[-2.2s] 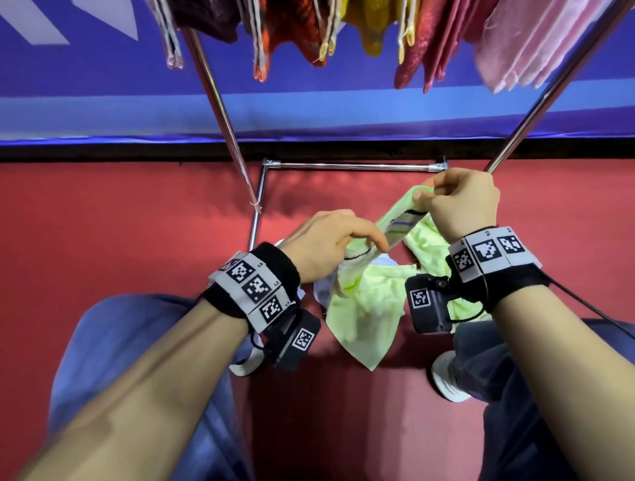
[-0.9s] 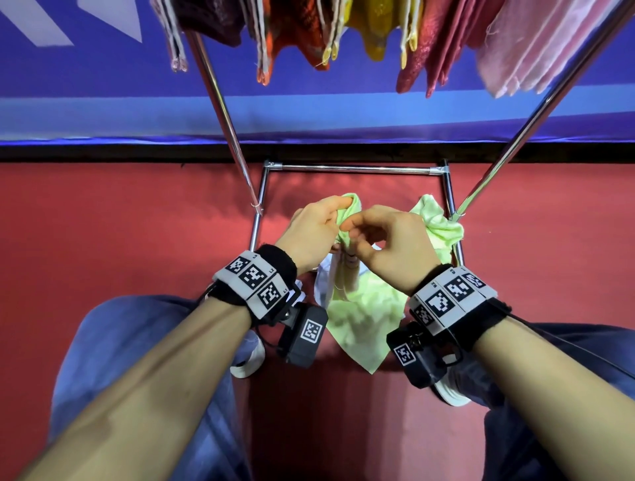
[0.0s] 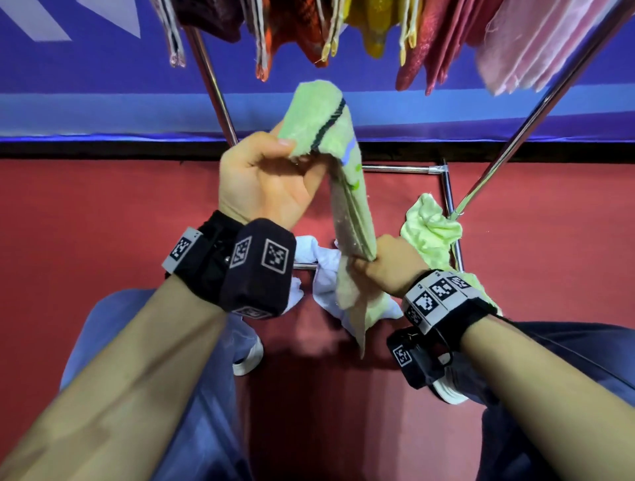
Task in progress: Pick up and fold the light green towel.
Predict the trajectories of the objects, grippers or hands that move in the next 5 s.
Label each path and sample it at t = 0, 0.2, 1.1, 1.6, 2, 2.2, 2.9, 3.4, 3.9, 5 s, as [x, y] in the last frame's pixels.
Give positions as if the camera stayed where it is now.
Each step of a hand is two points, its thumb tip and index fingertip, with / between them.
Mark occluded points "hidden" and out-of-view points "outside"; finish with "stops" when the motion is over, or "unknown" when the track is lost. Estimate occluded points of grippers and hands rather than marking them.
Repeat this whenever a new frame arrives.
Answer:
light green striped towel: [352, 213] [369, 207] [349, 223] [338, 262] [354, 250] [359, 244] [365, 221] [348, 209] [352, 205] [340, 164]
left hand: [294, 150]/[326, 115] [271, 166]/[279, 149] [291, 182]/[309, 151] [350, 219]/[370, 194] [360, 214]/[350, 210] [351, 196]/[352, 187] [371, 221]/[371, 206] [337, 190]/[342, 165] [335, 217]/[344, 177] [338, 197]/[337, 178]
right hand: [354, 256]/[364, 255] [396, 225]/[399, 217] [389, 226]/[388, 199] [360, 209]/[358, 203] [387, 179]/[383, 186] [382, 180]/[377, 179] [379, 150]/[373, 154] [352, 199]/[351, 199] [351, 181]/[347, 169] [347, 205]/[352, 188]

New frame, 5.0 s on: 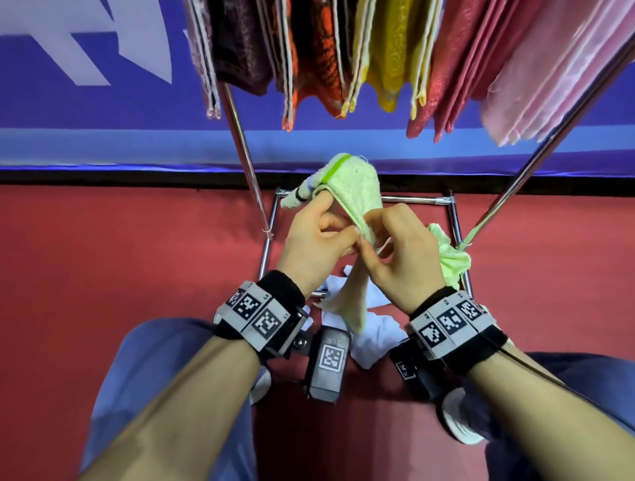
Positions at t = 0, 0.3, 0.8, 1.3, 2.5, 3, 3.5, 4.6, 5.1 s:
light green striped towel: [355, 203] [358, 205] [363, 207] [361, 212] [372, 215] [358, 214] [350, 206] [372, 228] [386, 232]
left hand: [353, 233]/[352, 215] [354, 240]/[354, 221] [359, 242]/[353, 223] [366, 248]/[355, 238] [384, 266]/[384, 240] [367, 228]/[348, 232] [348, 225]/[341, 233] [351, 207]/[352, 185] [376, 247]/[375, 233]
right hand: [361, 241]/[366, 225] [361, 248]/[363, 229] [377, 243]/[372, 220] [368, 225]/[377, 221] [378, 222]/[390, 230] [383, 246]/[355, 217] [391, 258]/[353, 216] [387, 213]/[379, 205] [393, 206]/[394, 198]

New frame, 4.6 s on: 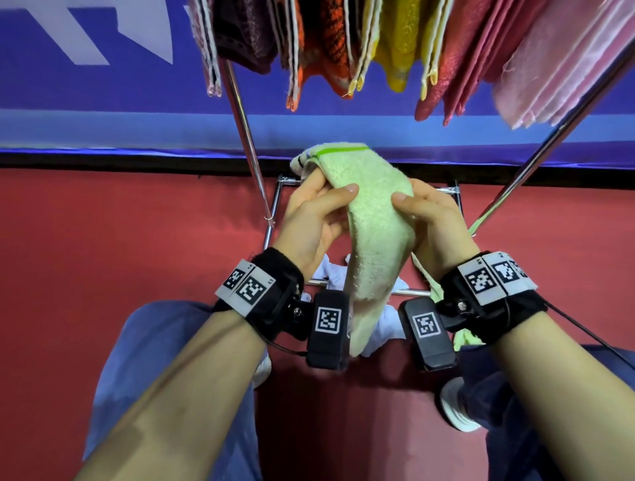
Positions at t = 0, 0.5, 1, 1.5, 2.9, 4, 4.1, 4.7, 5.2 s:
light green striped towel: [377, 213] [391, 218] [367, 189] [362, 187] [376, 221] [355, 188] [358, 187] [348, 184] [355, 182]
left hand: [356, 191]/[358, 169] [380, 233]/[380, 219] [366, 225]/[366, 206] [359, 220]/[360, 192] [347, 186]/[364, 201] [353, 223]/[358, 199] [360, 223]/[358, 200] [355, 221]/[344, 201] [370, 225]/[352, 202]
right hand: [392, 199]/[384, 190] [399, 191]/[400, 184] [375, 221]/[380, 211] [372, 236]/[387, 238] [391, 201]/[394, 199] [372, 241]/[385, 234] [374, 237]/[389, 236] [378, 239]/[399, 243] [380, 241]/[400, 244]

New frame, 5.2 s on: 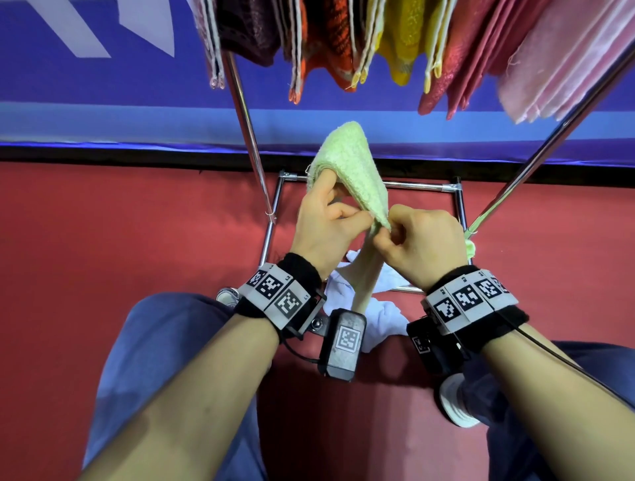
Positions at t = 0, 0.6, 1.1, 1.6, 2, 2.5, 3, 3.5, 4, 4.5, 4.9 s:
light green striped towel: [357, 177] [364, 197] [370, 225] [391, 222] [371, 206] [376, 192] [374, 194] [376, 194] [368, 198] [384, 219] [389, 220]
left hand: [372, 219]/[354, 196] [355, 218]/[363, 199] [350, 191]/[359, 201] [375, 215]/[379, 209] [354, 219]/[364, 213] [363, 213]/[373, 189] [368, 219]/[374, 193] [364, 224]/[367, 217] [361, 207]/[358, 190] [379, 223]/[377, 194] [377, 215]/[373, 198]
right hand: [382, 235]/[402, 238] [385, 204]/[384, 199] [387, 211]/[381, 195] [405, 201]/[398, 176] [380, 217]/[391, 219] [376, 232]/[399, 240] [374, 237]/[396, 245] [373, 239]/[398, 248] [388, 205]/[383, 206] [393, 203]/[372, 206] [396, 193]/[391, 197]

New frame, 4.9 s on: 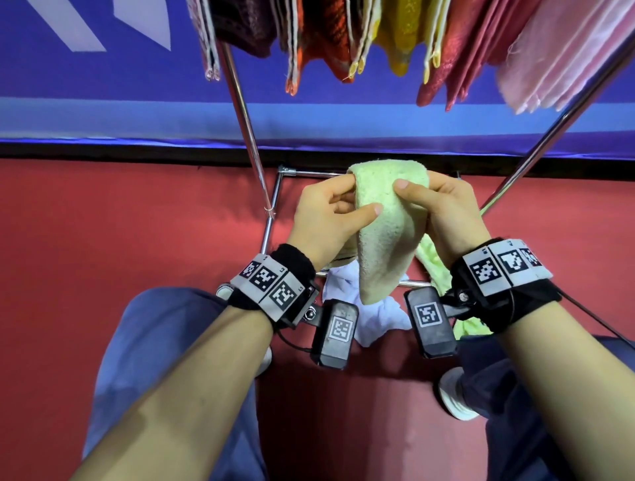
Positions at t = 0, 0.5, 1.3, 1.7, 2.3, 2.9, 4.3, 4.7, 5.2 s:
light green striped towel: [388, 213] [382, 213] [390, 235] [386, 240] [385, 252] [395, 263] outside outside outside
left hand: [375, 208]/[371, 191] [378, 213]/[374, 183] [360, 232]/[370, 216] [353, 218]/[343, 198] [350, 223]/[381, 202] [413, 190]/[450, 180] unknown
right hand: [395, 186]/[389, 190] [403, 189]/[392, 187] [391, 198]/[380, 201] [391, 206]/[376, 210] [389, 217]/[372, 216] [406, 218]/[421, 180] unknown

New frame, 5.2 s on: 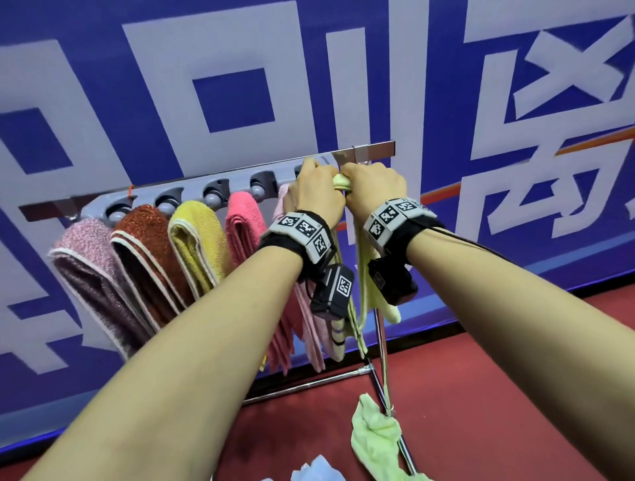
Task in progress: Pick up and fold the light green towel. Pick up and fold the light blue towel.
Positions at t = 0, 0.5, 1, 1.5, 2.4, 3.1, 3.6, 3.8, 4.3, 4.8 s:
light green striped towel: [359, 260] [345, 260] [325, 297] stops
light blue towel: outside outside outside outside [270, 476] outside outside outside outside outside
left hand: [331, 189]/[340, 179] [336, 250]/[329, 239] [334, 403]/[343, 399] [294, 480]/outside outside outside [240, 458]/[228, 464] [232, 467]/[213, 464] [197, 399]/[185, 408] [237, 440]/[232, 431]
right hand: [353, 189]/[345, 182] [347, 253]/[359, 259] [367, 393]/[368, 385] outside/[363, 480] outside outside/[300, 473] [276, 429]/[277, 420] [257, 410]/[250, 411] [204, 374]/[221, 365] [217, 407]/[227, 410]

